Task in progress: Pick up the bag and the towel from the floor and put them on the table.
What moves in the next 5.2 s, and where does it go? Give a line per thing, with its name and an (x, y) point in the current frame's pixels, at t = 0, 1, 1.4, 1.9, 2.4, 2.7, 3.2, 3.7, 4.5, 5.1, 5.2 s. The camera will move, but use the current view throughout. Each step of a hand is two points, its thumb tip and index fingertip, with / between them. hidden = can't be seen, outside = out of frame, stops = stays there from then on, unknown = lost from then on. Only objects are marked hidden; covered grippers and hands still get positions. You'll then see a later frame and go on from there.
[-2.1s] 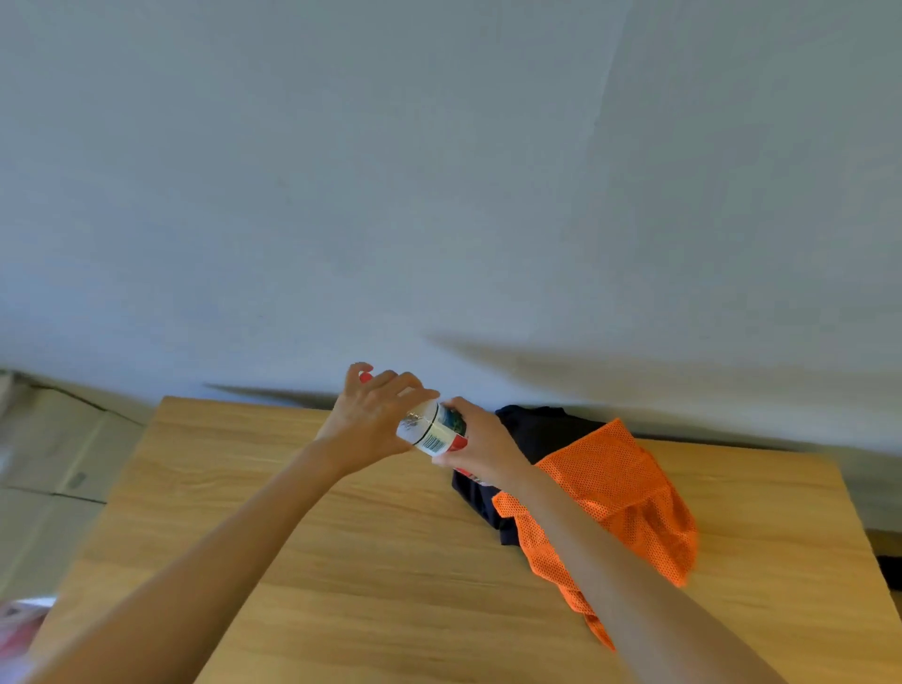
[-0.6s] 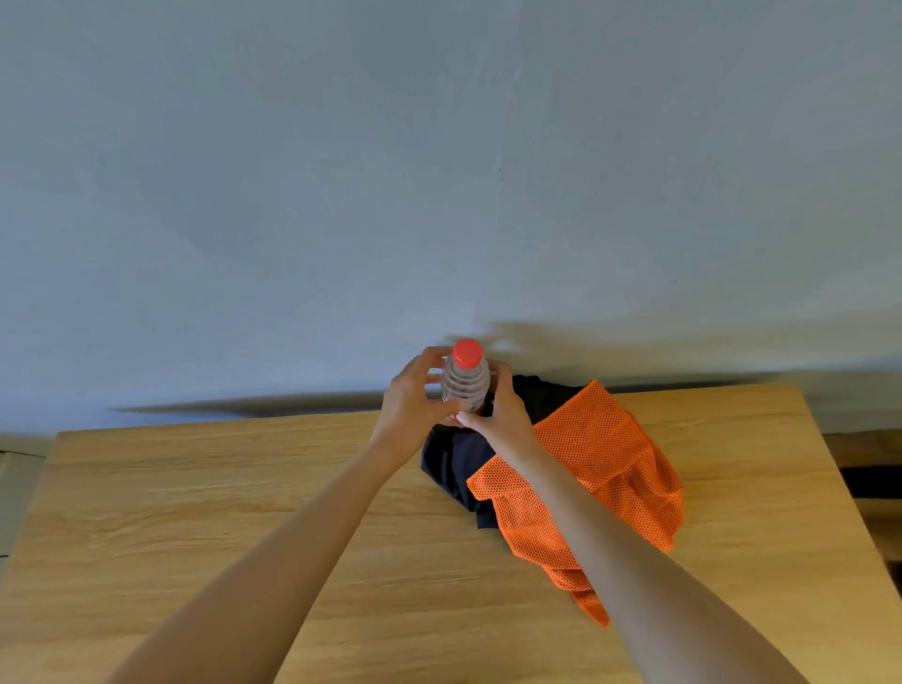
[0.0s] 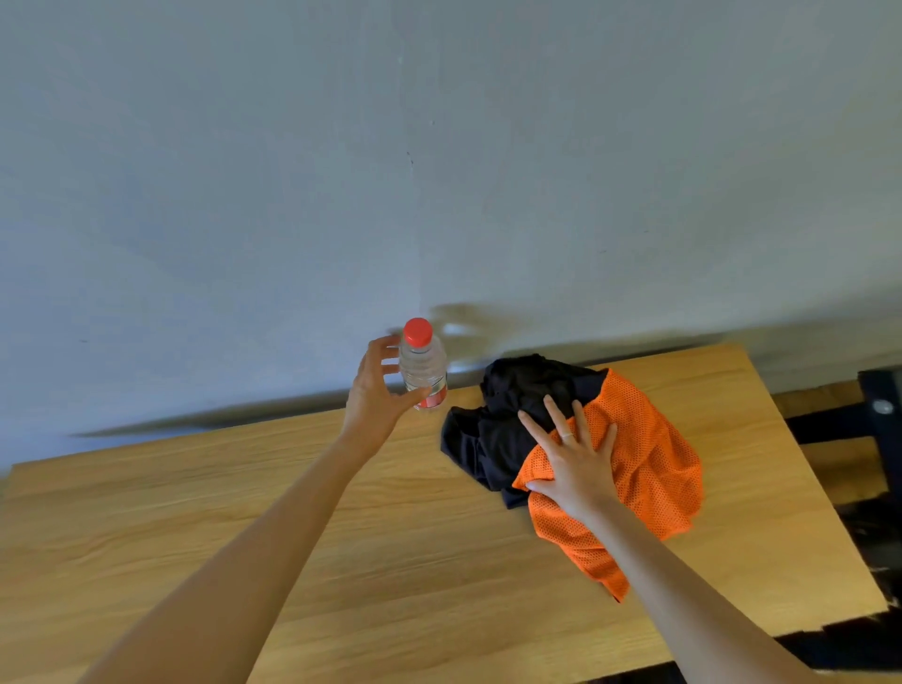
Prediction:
black duffel bag: hidden (641, 668) (641, 668) (641, 668) (641, 668) outside outside outside outside outside outside
orange towel bundled with black clothing: (592, 451) (663, 448) stops
left hand: (433, 387)/(400, 340) (622, 459)/(615, 409) outside/(821, 649) outside (659, 670)/(661, 617) outside/(674, 643) outside/(696, 680) outside outside outside outside
right hand: (523, 486)/(523, 408) (643, 492)/(673, 426) (830, 680)/(859, 650) outside outside outside outside outside outside outside outside

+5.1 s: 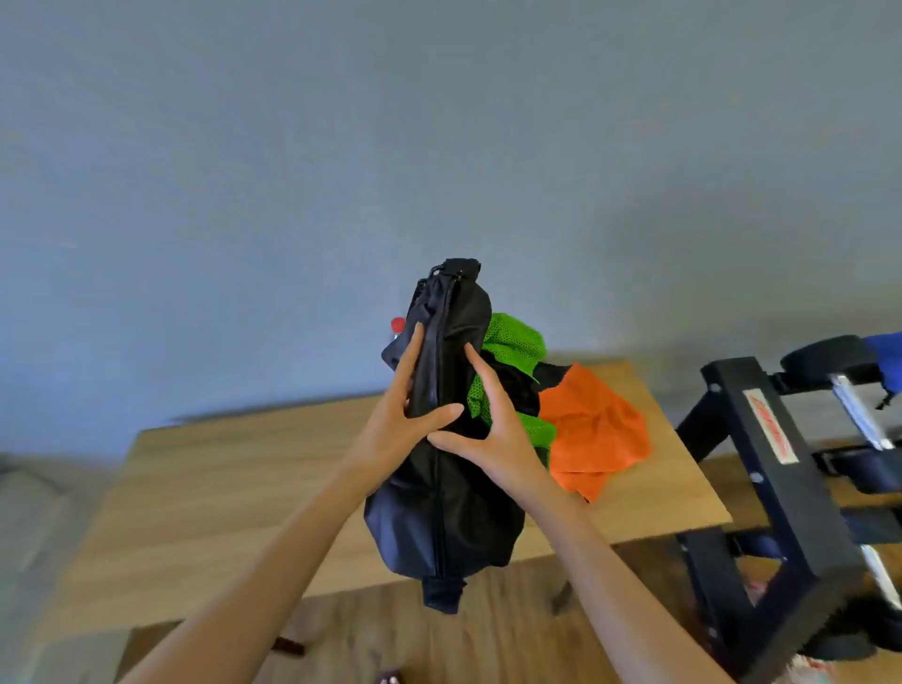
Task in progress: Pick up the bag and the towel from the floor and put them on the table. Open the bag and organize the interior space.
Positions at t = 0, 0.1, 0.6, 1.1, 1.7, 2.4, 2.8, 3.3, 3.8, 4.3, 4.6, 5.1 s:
black duffel bag: (441, 430) (391, 435) (252, 441) (224, 473) (203, 487) (214, 471) (214, 471) (214, 471) (214, 471) (214, 471) (220, 498) (219, 518)
green mesh towel: (510, 367) (455, 365) (308, 384) (286, 418) (300, 442) (309, 451) (360, 455) (501, 393) (546, 408) (556, 400) stops
black garment: (516, 388) (446, 385) (259, 377) (282, 410) (318, 423) (326, 426) (344, 447) (498, 377) (583, 380) (565, 379) (565, 379) hidden
left hand: (459, 404)/(425, 324) (398, 407)/(362, 333) (237, 410)/(209, 365) (207, 436)/(183, 410) (188, 453)/(139, 427) (299, 467)/(282, 412) (349, 462)/(353, 423) (478, 402)/(485, 359) (511, 412)/(517, 372) (372, 381)/(380, 365) (238, 385)/(246, 370) (167, 444)/(161, 422)
right hand: (425, 433)/(464, 345) (366, 436)/(400, 350) (210, 431)/(240, 367) (218, 451)/(240, 404) (276, 464)/(273, 444) (300, 469)/(317, 415) (358, 463)/(364, 426) (488, 403)/(498, 360) (529, 403)/(551, 376) (398, 380)/(394, 362) (268, 378)/(262, 367) (178, 424)/(166, 409)

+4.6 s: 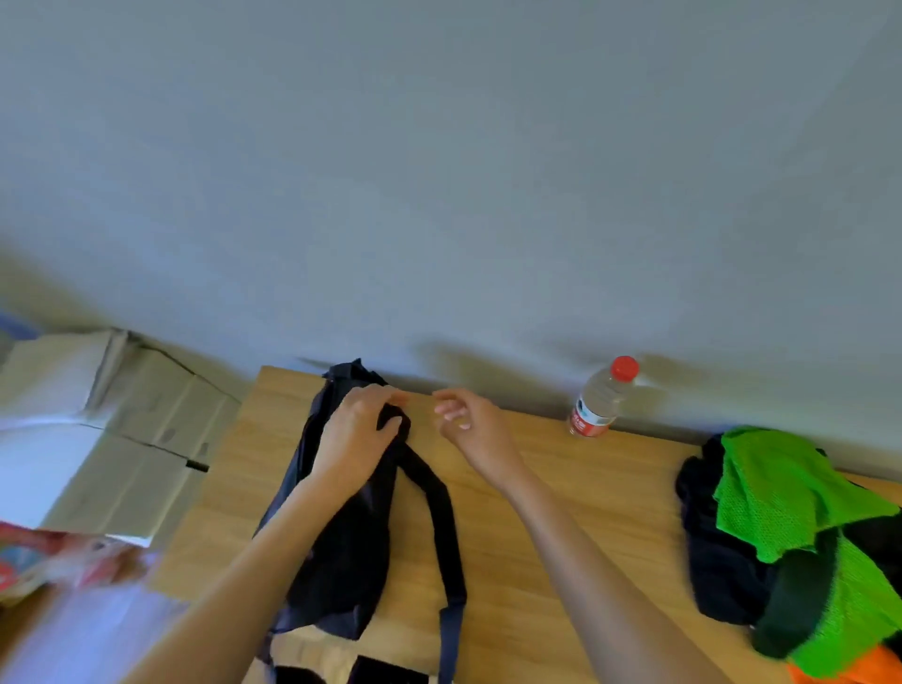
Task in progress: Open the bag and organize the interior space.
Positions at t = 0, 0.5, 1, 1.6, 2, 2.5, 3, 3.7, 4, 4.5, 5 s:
black duffel bag: (342, 515) (342, 521) (330, 482) (329, 435) (347, 413) (353, 418) (355, 420) (365, 441) (361, 437) (364, 449) (366, 443)
left hand: (396, 417)/(409, 396) (297, 457)/(294, 419) (272, 408)/(285, 395) (239, 436)/(249, 422) (238, 391)/(240, 368) (268, 397)/(283, 377) (289, 455)/(321, 401) (270, 507)/(310, 459) (286, 512)/(313, 453) (296, 522)/(310, 472) (285, 480)/(299, 433)
right hand: (437, 420)/(429, 395) (313, 434)/(301, 405) (355, 418)/(341, 381) (368, 416)/(350, 389) (363, 388)/(360, 373) (361, 405)/(355, 378) (354, 408)/(350, 341) (339, 409)/(358, 343) (339, 394)/(302, 349) (330, 402)/(324, 361) (332, 404)/(344, 342)

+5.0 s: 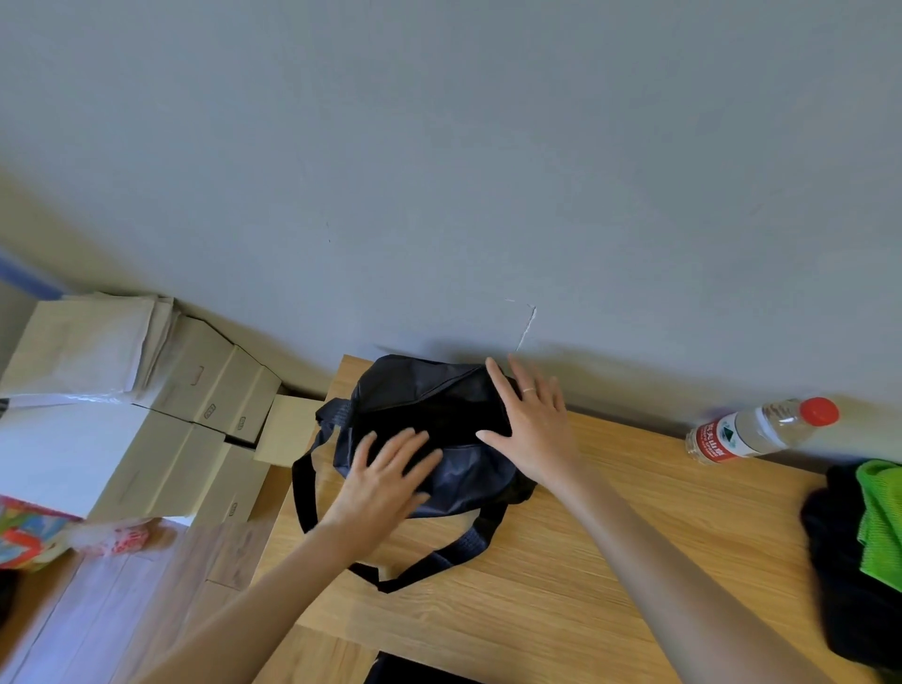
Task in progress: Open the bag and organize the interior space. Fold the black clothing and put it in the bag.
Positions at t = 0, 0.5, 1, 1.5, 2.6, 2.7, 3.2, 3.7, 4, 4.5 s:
black duffel bag: (433, 433) (424, 434) (400, 414) (391, 415) (466, 419) stops
green mesh towel: (881, 522) (881, 522) (881, 522) (881, 522) (881, 522) (881, 522) (881, 522) (858, 530) (870, 538) outside
left hand: (416, 504)/(431, 452) (357, 420)/(367, 370) (348, 394)/(347, 343) (459, 410)/(471, 350) outside outside outside outside outside outside
right hand: (476, 426)/(493, 355) (484, 429)/(504, 375) (453, 403)/(472, 350) (494, 413)/(515, 360) outside outside outside outside outside outside

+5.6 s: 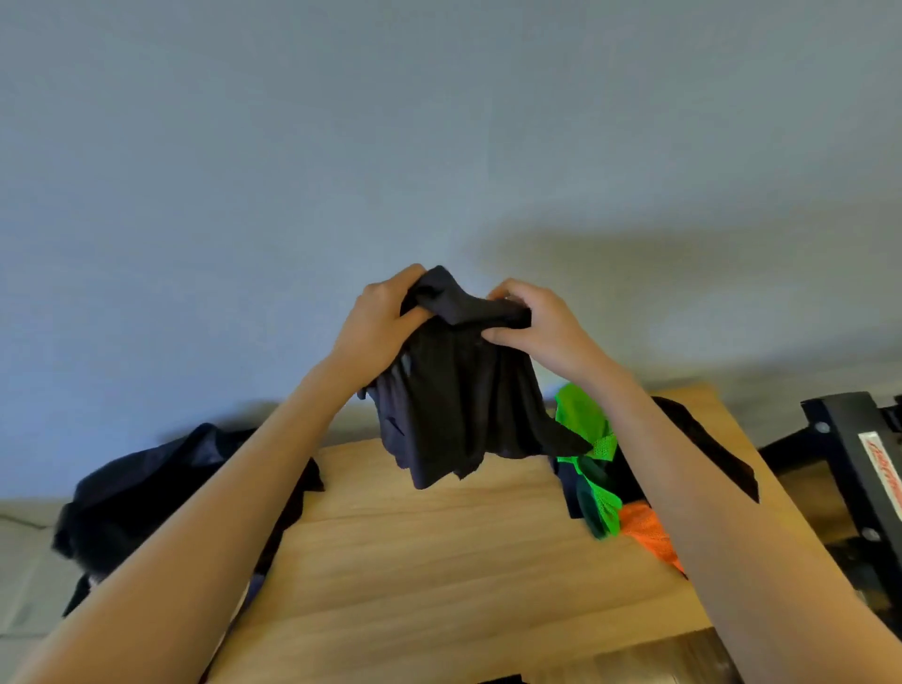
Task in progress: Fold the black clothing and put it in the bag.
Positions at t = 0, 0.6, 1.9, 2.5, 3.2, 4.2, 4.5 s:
water bottle with red cap: (467, 395) (467, 395) (481, 387) (585, 371) (613, 361) (602, 365) (602, 365)
black garment: (458, 384) (437, 498) (457, 525) (457, 525) (457, 525) (442, 520) (445, 499)
left hand: (430, 302)/(433, 299) (377, 508)/(376, 501) (483, 420)/(471, 378) (575, 417)/(572, 370) (586, 425)/(574, 386) (371, 523)/(371, 520) (370, 500)/(363, 475)
right hand: (484, 334)/(488, 315) (450, 503)/(450, 498) (468, 405)/(483, 388) (566, 387)/(583, 375) (593, 398)/(619, 373) (516, 461)/(519, 463) (526, 460)/(527, 436)

